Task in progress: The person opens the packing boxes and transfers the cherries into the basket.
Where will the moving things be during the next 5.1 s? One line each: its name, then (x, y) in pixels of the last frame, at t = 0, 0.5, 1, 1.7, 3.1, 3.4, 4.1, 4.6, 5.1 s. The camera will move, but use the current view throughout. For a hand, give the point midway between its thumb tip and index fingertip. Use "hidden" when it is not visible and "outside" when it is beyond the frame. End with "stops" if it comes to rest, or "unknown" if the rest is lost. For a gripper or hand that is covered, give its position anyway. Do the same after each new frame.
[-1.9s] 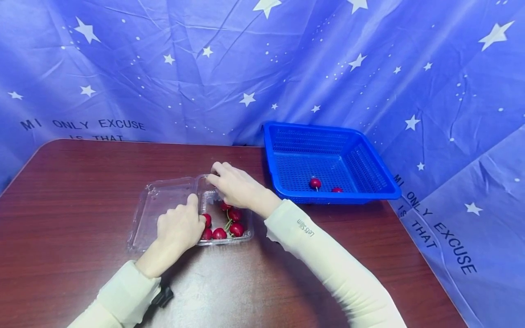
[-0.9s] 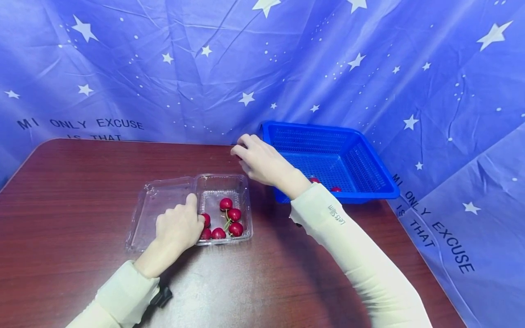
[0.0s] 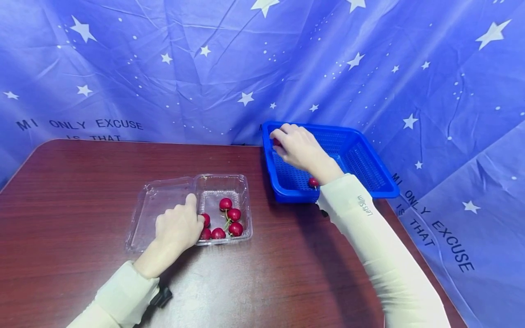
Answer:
red cherry: (276, 142) (303, 139) (326, 144) (328, 160) (322, 187) stops
right hand: (280, 142) (307, 141) (329, 147) (331, 162) (328, 167) (328, 164) (318, 149) (303, 143) (284, 149)

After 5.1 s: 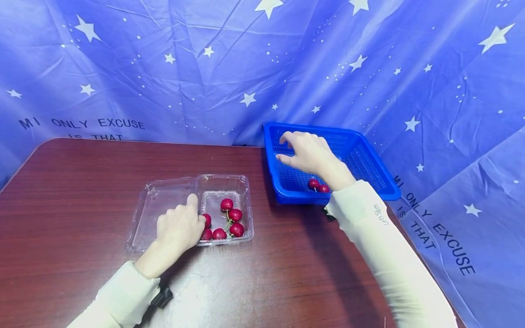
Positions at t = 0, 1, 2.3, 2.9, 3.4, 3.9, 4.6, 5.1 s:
right hand: (286, 150) (241, 179) (225, 213) (224, 213) (223, 211) (222, 213) (222, 210) (223, 199)

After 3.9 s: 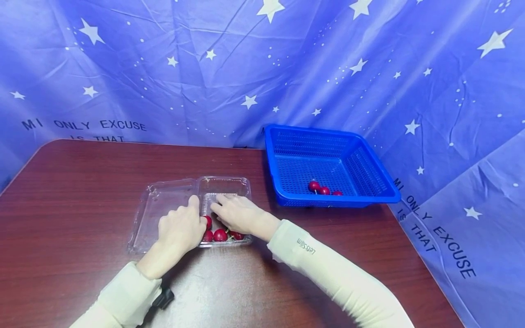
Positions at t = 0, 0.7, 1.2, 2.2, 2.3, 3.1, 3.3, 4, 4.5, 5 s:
red cherry: hidden hidden hidden (234, 173) (239, 169) (267, 153) (275, 151) (301, 148) (316, 151) (327, 159)
right hand: (223, 215) (223, 211) (224, 201) (237, 174) (241, 170) (268, 154) (276, 152) (303, 149) (318, 152) (329, 160)

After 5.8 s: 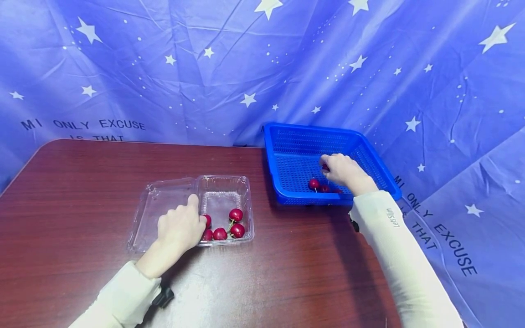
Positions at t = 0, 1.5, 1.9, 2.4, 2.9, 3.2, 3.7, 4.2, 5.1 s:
red cherry: (326, 167) hidden hidden hidden (340, 163) stops
right hand: (330, 169) (325, 160) (317, 151) (304, 142) (276, 152) (261, 164) (247, 190) (233, 218) (226, 230)

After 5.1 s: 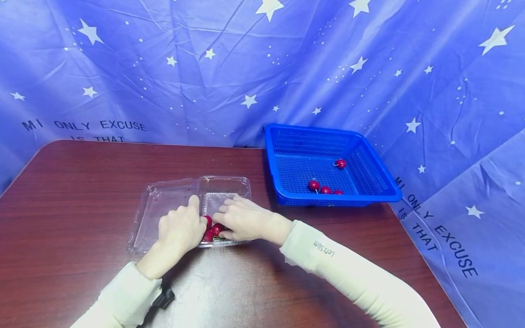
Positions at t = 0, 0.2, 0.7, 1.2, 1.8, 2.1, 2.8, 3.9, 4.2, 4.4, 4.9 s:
red cherry: (217, 230) (217, 229) (216, 225) (217, 221) (217, 214) (216, 209) (221, 196) (253, 162) (266, 152) (275, 148) (298, 142)
right hand: (227, 231) (227, 229) (224, 227) (224, 225) (224, 218) (222, 212) (225, 199) (257, 163) (268, 154) (276, 149) (300, 143)

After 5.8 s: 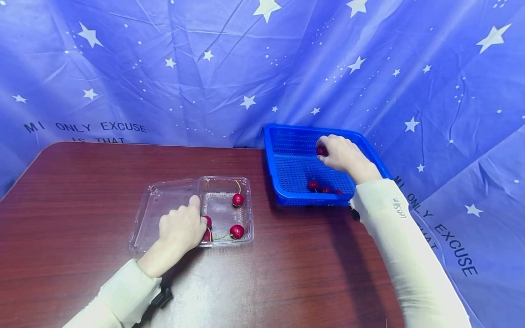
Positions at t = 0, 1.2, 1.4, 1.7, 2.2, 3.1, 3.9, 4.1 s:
red cherry: (322, 150) (326, 167) (324, 177) (323, 180) (323, 180) (323, 180) hidden hidden
right hand: (325, 153) (329, 170) (330, 174) (330, 172) (328, 167) (301, 150) (263, 158) (254, 165)

